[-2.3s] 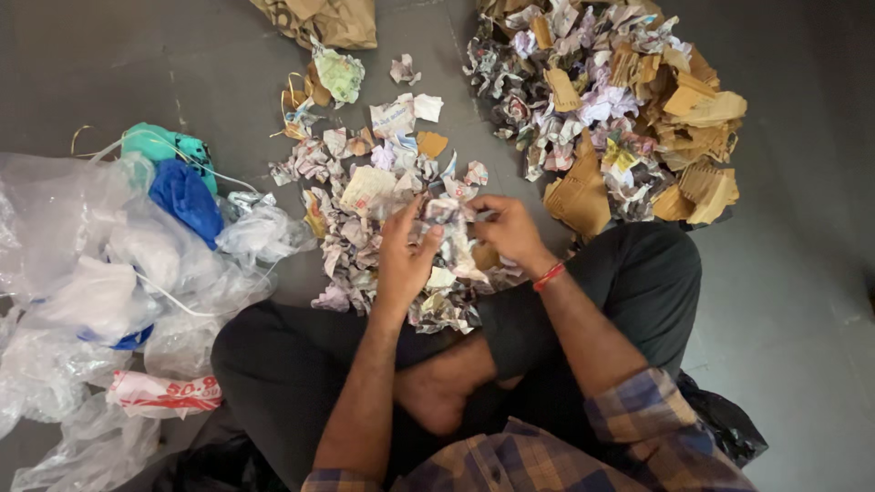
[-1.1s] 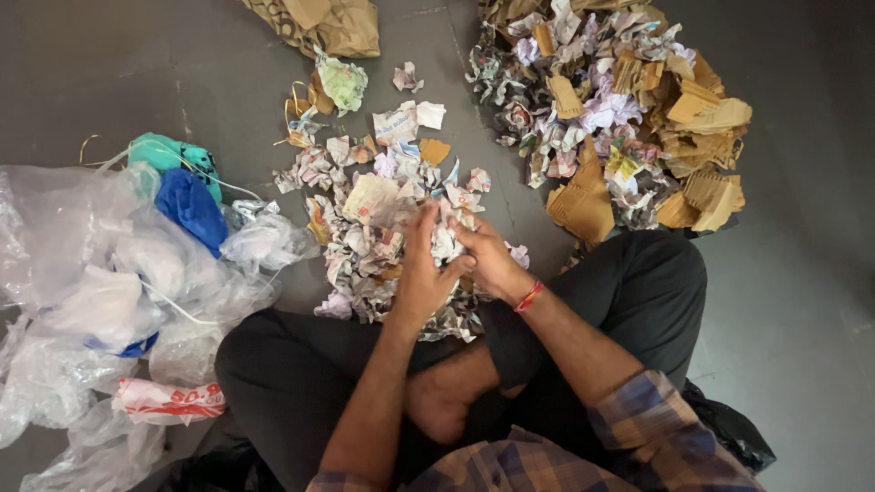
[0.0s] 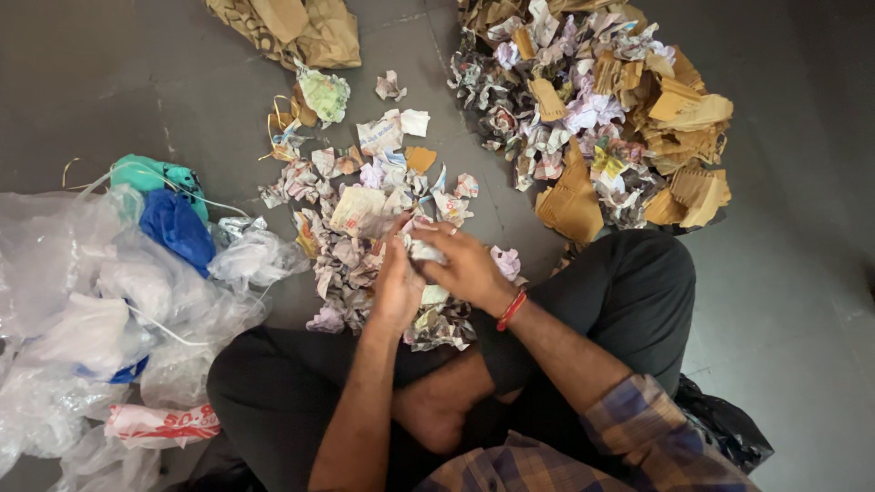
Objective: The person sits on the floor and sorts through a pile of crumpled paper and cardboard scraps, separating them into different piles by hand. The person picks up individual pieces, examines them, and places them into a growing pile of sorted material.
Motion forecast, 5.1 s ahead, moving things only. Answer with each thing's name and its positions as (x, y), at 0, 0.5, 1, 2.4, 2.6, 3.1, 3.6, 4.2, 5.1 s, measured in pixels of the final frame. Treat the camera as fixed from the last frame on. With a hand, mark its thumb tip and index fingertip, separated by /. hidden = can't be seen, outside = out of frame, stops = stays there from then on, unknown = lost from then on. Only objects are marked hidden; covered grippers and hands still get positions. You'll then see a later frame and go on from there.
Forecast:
brown corrugated cardboard piece: (468, 272) (468, 272) (468, 272) (468, 272) (468, 272) (468, 272) (448, 244) (537, 165) (534, 168)
left hand: (394, 240)/(409, 216) (401, 236)/(400, 226) (419, 247)/(413, 227) (358, 242)/(356, 233) (334, 240)/(328, 235) (374, 241)/(371, 233) (425, 245)/(422, 233) (421, 247)/(421, 239) (437, 280)/(430, 268)
right hand: (427, 263)/(415, 233) (414, 276)/(410, 231) (430, 250)/(419, 226) (493, 139)/(487, 102) (485, 194)/(479, 181) (473, 270)/(474, 253) (463, 245)/(463, 231) (555, 163)/(557, 159) (458, 269)/(453, 260)

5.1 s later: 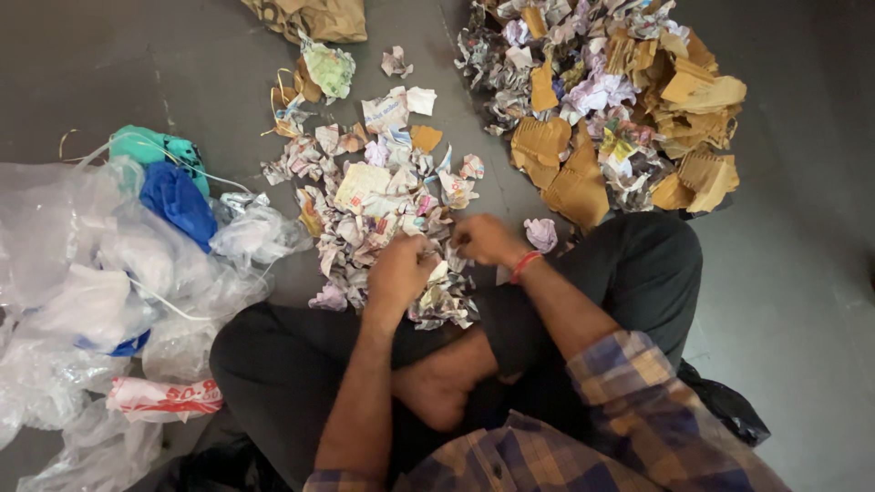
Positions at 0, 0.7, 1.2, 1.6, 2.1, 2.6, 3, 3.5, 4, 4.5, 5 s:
small whitish paper scrap: (448, 251) (439, 238) (575, 54) hidden hidden hidden hidden hidden hidden hidden hidden
lilac crumpled paper ball: (540, 235) (540, 235) (540, 235) (514, 233) (481, 229) (446, 226) (432, 210) (582, 48) (576, 58) stops
pinkish folded newspaper scrap: (504, 271) (504, 271) (504, 271) (504, 271) (504, 271) (504, 271) (504, 271) (504, 271) (481, 266) (444, 226) (450, 228)
left hand: (438, 260)/(431, 249) (430, 232)/(433, 223) (423, 229)/(428, 217) (454, 256)/(444, 244) (441, 235)/(434, 225) (449, 236)/(440, 215) (426, 227)/(437, 221) (436, 230)/(440, 217) (457, 310)/(454, 286) (452, 252)/(441, 211) (436, 230)/(430, 224)
right hand: (459, 251)/(453, 242) (447, 236)/(439, 222) (574, 60)/(591, 36) (510, 242)/(519, 217) (496, 265)/(491, 256) (450, 213)/(444, 211) (445, 231)/(429, 207) (567, 72)/(606, 43) (490, 284)/(501, 269) (468, 218)/(466, 214) (457, 226)/(439, 217)

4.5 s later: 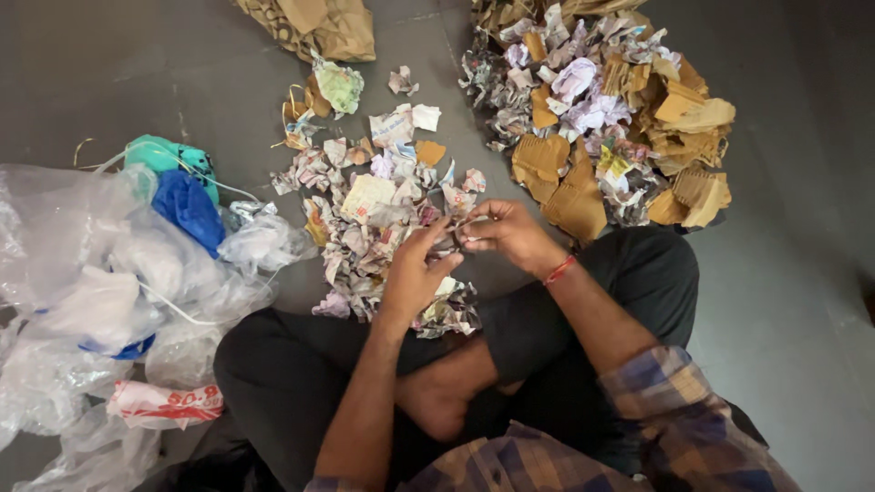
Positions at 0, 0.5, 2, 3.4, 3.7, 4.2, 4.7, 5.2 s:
pinkish folded newspaper scrap: (457, 232) (462, 234) (490, 228) (431, 230) (419, 236) (435, 247) (512, 129) hidden
left hand: (458, 260)/(447, 220) (441, 239)/(436, 233) (435, 239)/(439, 233) (430, 238)/(427, 242) (425, 241)/(429, 233) (431, 245)/(431, 249) (441, 247)/(443, 227) (404, 232)/(408, 225)
right hand: (473, 228)/(471, 224) (462, 235)/(445, 226) (518, 160)/(515, 155) (446, 247)/(435, 218) (448, 251)/(428, 233) (444, 257)/(430, 240) (515, 139)/(515, 141) (500, 148)/(501, 137)

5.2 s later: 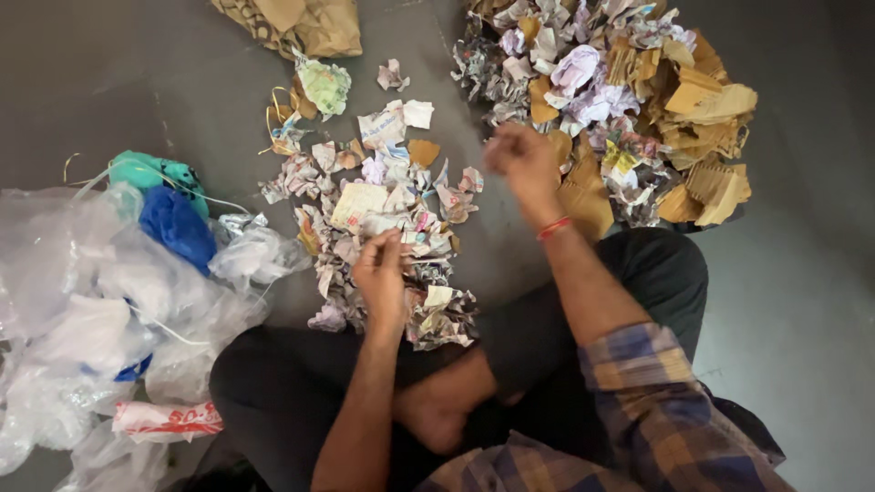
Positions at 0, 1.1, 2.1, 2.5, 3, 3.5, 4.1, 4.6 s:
crumpled printed paper scrap: (457, 202) (441, 231) (430, 229) (423, 224) (407, 243) (563, 60) hidden hidden
left hand: (395, 238)/(400, 230) (440, 245)/(445, 231) (432, 247)/(426, 230) (414, 243)/(418, 232) (408, 240)/(409, 238) (424, 243)/(435, 232) (402, 236)/(410, 233) (422, 243)/(419, 234)
right hand: (492, 145)/(492, 134) (441, 240)/(435, 236) (434, 231)/(421, 221) (428, 237)/(420, 221) (424, 262)/(406, 234) (562, 55)/(559, 60) (508, 190)/(511, 178) (460, 231)/(454, 223)

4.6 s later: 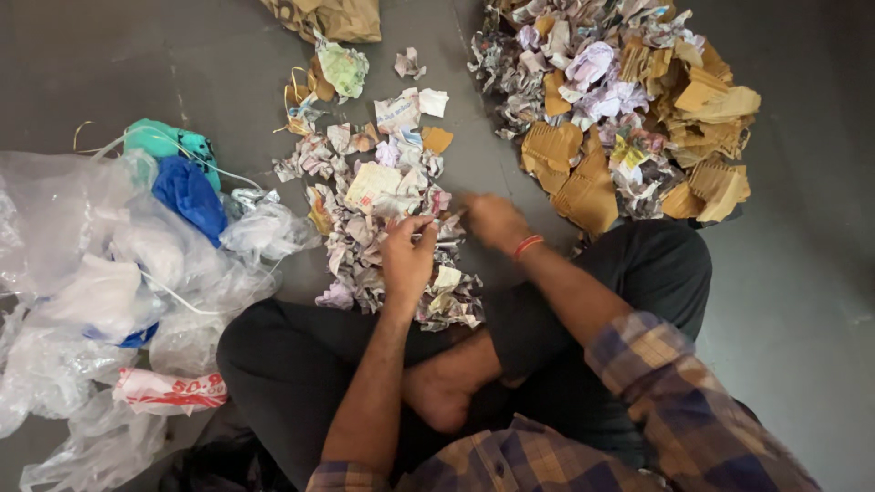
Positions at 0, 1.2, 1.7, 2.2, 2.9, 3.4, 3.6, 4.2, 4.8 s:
cream folded newspaper piece: (372, 187) (372, 187) (410, 191) (427, 197) (611, 36) (603, 53) stops
small greenish newspaper scrap: hidden hidden hidden hidden hidden hidden (418, 214) (426, 206) (667, 10)
left hand: (434, 226)/(430, 217) (376, 205)/(337, 186) (397, 209)/(394, 197) (442, 227)/(439, 212) (416, 221)/(415, 211) (408, 236)/(406, 230) (404, 241)/(400, 213) (419, 213)/(421, 205) (411, 220)/(411, 210)
right hand: (469, 219)/(464, 210) (608, 76)/(618, 70) (464, 206)/(463, 156) (440, 214)/(435, 202) (604, 91)/(596, 52) (461, 203)/(456, 183) (443, 232)/(432, 204) (433, 213)/(431, 208) (651, 39)/(673, 18)

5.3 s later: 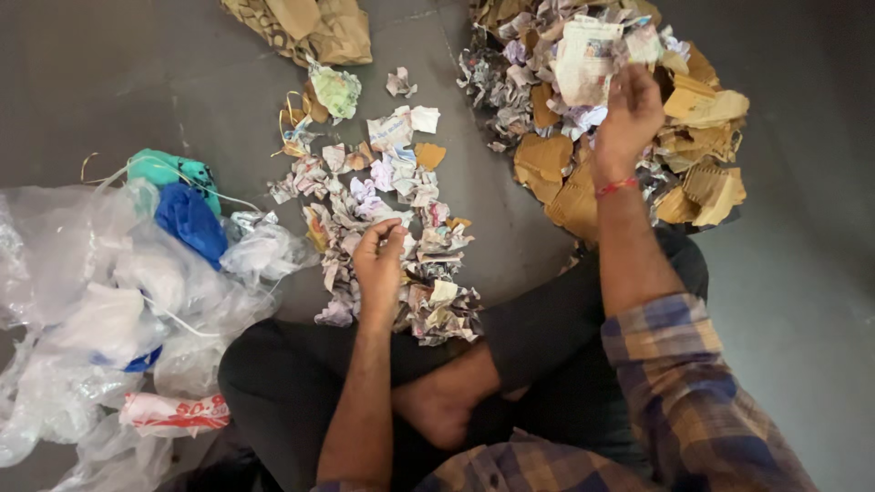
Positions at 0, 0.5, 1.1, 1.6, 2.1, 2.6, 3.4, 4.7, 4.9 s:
small greenish newspaper scrap: (643, 45) (636, 101) hidden hidden hidden hidden hidden hidden hidden
small pinkish-white paper scrap: hidden (437, 233) (441, 226) (427, 231) (475, 150) (633, 26) hidden hidden hidden
white crumpled paper scrap: hidden (387, 218) hidden hidden hidden (396, 223) (414, 221) (628, 12) hidden
left hand: (400, 231)/(400, 223) (421, 251)/(415, 243) (438, 241)/(424, 210) (424, 235)/(428, 231) (414, 230)/(412, 214) (417, 246)/(403, 217) (400, 224)/(399, 215) (411, 235)/(412, 224) (409, 234)/(410, 225)
right hand: (617, 81)/(630, 64) (458, 232)/(448, 217) (456, 224)/(451, 221) (436, 230)/(430, 224) (488, 157)/(482, 153) (617, 75)/(620, 44) (439, 229)/(432, 198) (623, 15)/(619, 11) (629, 24)/(623, 25)

